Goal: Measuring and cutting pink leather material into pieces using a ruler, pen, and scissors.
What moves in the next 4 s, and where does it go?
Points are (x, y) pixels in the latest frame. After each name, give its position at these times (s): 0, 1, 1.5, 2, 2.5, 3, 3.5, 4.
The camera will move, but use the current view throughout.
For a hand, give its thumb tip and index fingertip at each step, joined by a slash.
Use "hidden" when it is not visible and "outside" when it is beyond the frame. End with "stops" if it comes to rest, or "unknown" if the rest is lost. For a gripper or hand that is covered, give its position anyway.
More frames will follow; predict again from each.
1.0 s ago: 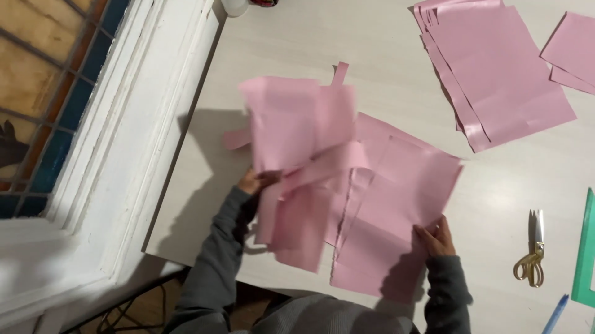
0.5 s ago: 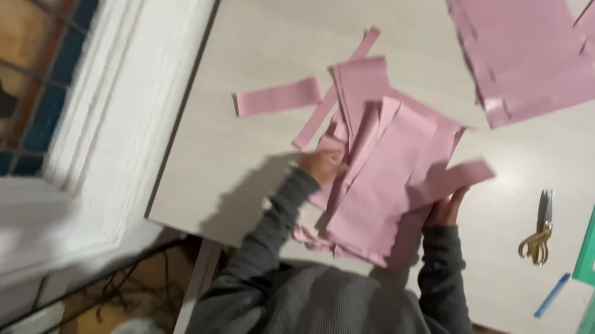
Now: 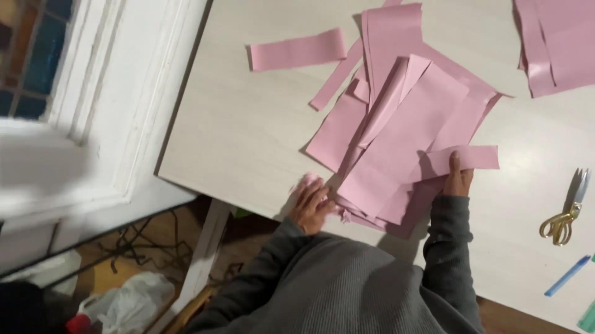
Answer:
short wide pink leather strip: (297, 50) (302, 20) (327, 12) (432, 136) (425, 141) (442, 136) (426, 130) (438, 138)
curled pink leather scrap: (309, 184) (210, 87) stops
medium pink leather strip: (460, 160) (464, 163) (468, 164) (470, 155) (466, 147) (478, 134) (456, 126) (472, 138)
left hand: (335, 216)/(333, 194) (315, 56)/(307, 19) (334, 17)/outside (391, 170)/(399, 120) (379, 180)/(383, 145) (366, 141)/(362, 113) (369, 134)/(370, 115) (363, 84)/(362, 74)
right hand: (457, 154)/(458, 149) (436, 164)/(447, 164) (434, 168)/(445, 169) (450, 165)/(464, 165) (425, 157)/(451, 151) (441, 168)/(462, 162) (414, 165)/(435, 146) (400, 167)/(432, 160)

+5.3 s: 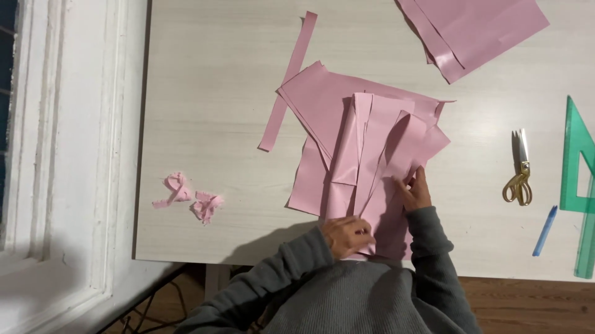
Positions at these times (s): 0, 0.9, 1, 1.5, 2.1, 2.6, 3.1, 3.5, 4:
bunch of pink leather offcuts: (367, 167) (364, 174) (365, 175) (362, 170) (362, 170) (362, 170) (348, 180) (342, 152) (336, 106)
large pink leather sheet: (423, 109) (423, 109) (423, 109) (423, 109) (423, 109) (423, 109) (402, 202) (367, 202) (353, 150)
long narrow pink leather strip: (288, 79) (280, 104) (282, 110) (353, 168) (399, 126) (369, 192) (369, 192) (363, 161) hidden
medium pink leather strip: (428, 147) (423, 142) (425, 137) (414, 156) (414, 156) (414, 156) (414, 156) (398, 153) hidden
left hand: (365, 244)/(371, 238) (273, 141)/(263, 122) (278, 148)/(264, 120) (377, 207)/(369, 167) (383, 188)/(376, 145) (314, 196)/(294, 171) (310, 206)/(301, 189) (282, 200)/(296, 189) (324, 174)/(355, 156)
right hand: (396, 175)/(405, 168) (389, 182)/(418, 143) (392, 180)/(423, 139) (411, 174)/(432, 158) (415, 181)/(422, 172) (419, 218)/(428, 204) (403, 222)/(391, 196) (388, 189)/(384, 182) (377, 161)/(383, 170)

